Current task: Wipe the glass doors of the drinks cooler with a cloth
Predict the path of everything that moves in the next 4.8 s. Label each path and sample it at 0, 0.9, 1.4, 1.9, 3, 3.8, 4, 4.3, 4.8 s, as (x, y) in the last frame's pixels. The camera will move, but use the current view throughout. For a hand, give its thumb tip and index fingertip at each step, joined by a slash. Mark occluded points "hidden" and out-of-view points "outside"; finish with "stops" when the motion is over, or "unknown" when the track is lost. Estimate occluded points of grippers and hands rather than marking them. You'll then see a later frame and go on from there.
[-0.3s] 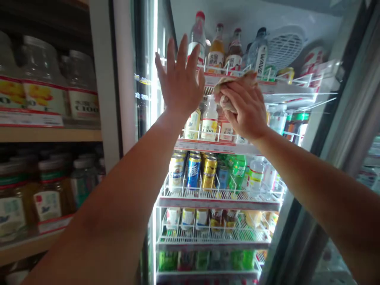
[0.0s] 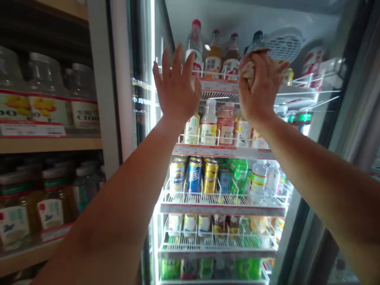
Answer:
beige patterned cleaning cloth: (254, 65) hidden hidden (200, 71) (236, 119) (298, 109) (302, 104) (313, 92) (328, 77)
left hand: (194, 80)/(194, 53) (195, 74)/(189, 51) (183, 72)/(169, 43) (160, 73)/(159, 48) (181, 98)/(181, 74) (183, 100)/(183, 73) (182, 100)/(182, 73) (182, 99)/(182, 73) (183, 97)/(182, 73)
right hand: (240, 83)/(247, 59) (231, 66)/(234, 51) unknown

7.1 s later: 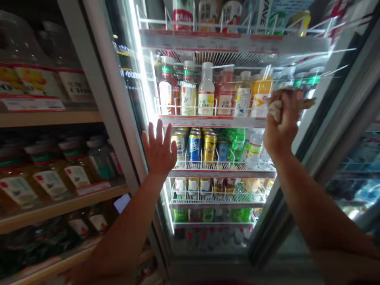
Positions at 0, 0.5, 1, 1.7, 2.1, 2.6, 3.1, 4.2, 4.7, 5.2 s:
beige patterned cleaning cloth: (284, 105) (212, 134) (222, 148) (233, 165) (252, 140) (219, 160) (244, 167) (249, 181) (219, 193) (207, 194)
left hand: (175, 143)/(170, 125) (175, 144)/(170, 127) (174, 151)/(169, 135) (175, 173)/(172, 160) (174, 175)/(172, 162) (174, 175)/(173, 162) (174, 175)/(173, 163) (176, 192)/(172, 181) stops
right hand: (268, 115)/(277, 96) (213, 148)/(205, 133) unknown

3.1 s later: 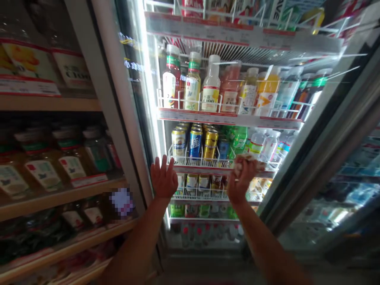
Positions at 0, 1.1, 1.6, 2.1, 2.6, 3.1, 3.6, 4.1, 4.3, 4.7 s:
beige patterned cleaning cloth: (246, 165) (249, 180) (218, 190) (206, 191) (195, 191) (207, 193) (243, 187) (225, 155) (229, 174) (232, 118)
left hand: (173, 171)/(173, 158) (175, 188)/(171, 177) (174, 188)/(171, 177) (174, 188)/(170, 179) (193, 205)/(197, 197) (210, 204)/(219, 197) (243, 196)/(255, 191) (225, 173)/(237, 164) (226, 184)/(241, 179) (241, 139)/(253, 124)
right hand: (233, 173)/(243, 159) (237, 186)/(246, 174) (217, 199)/(210, 190) unknown

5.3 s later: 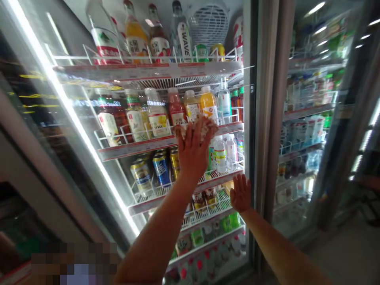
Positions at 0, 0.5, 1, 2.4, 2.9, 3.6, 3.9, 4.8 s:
beige patterned cleaning cloth: (198, 128) (195, 144) (198, 187) (140, 163) (139, 170) (106, 183) (140, 237) (86, 156)
left hand: (207, 146)/(214, 130) (201, 160)/(210, 146) (198, 196)/(209, 183) (156, 175)/(154, 160) (150, 185)/(155, 170) (126, 189)/(123, 175) (154, 239)/(151, 228) (116, 167)/(112, 151)
right hand: (232, 188)/(235, 178) (232, 188)/(235, 178) (232, 188)/(235, 178) (214, 171)/(217, 157) (214, 172)/(218, 157) unknown

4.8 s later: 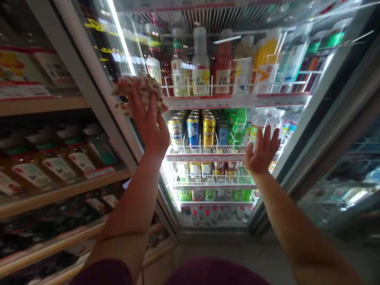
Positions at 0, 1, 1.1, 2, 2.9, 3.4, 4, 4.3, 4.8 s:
beige patterned cleaning cloth: (138, 94) (159, 92) (175, 111) (200, 126) (203, 111) (226, 139) (239, 135) (227, 144) (220, 128)
left hand: (160, 113)/(157, 95) (175, 115)/(178, 95) (188, 132)/(192, 114) (200, 142)/(211, 131) (212, 129)/(220, 114) (225, 153)/(238, 144) (231, 153)/(239, 136) (198, 161)/(204, 150) (187, 158)/(181, 147)
right hand: (249, 145)/(258, 128) (249, 145)/(259, 129) (250, 145)/(259, 129) (249, 145)/(258, 129) (250, 145)/(259, 129) (250, 145)/(259, 129) (230, 161)/(236, 145) (227, 162)/(222, 151) (217, 149)/(214, 135)

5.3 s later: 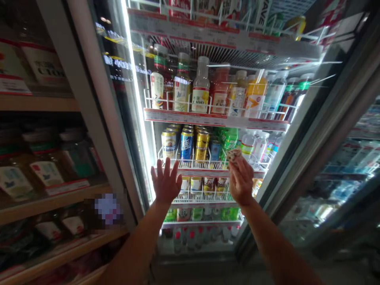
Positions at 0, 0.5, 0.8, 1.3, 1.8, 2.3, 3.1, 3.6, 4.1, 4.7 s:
beige patterned cleaning cloth: (235, 158) (205, 190) (200, 194) (193, 191) (210, 186) (238, 172) (278, 166) (251, 153) (229, 124) (316, 64)
left hand: (180, 174)/(177, 162) (181, 175)/(178, 162) (180, 175)/(178, 162) (181, 175)/(177, 164) (180, 175)/(177, 162) (181, 158)/(177, 143) (187, 129)/(182, 108) (186, 130)/(183, 108) stops
right hand: (232, 173)/(230, 164) (214, 201)/(204, 194) (205, 206)/(196, 198) (202, 202)/(190, 197) (217, 196)/(207, 189) (241, 185)/(239, 177) (266, 172)/(274, 162) (248, 165)/(251, 153) (233, 139)/(228, 126) (296, 93)/(302, 72)

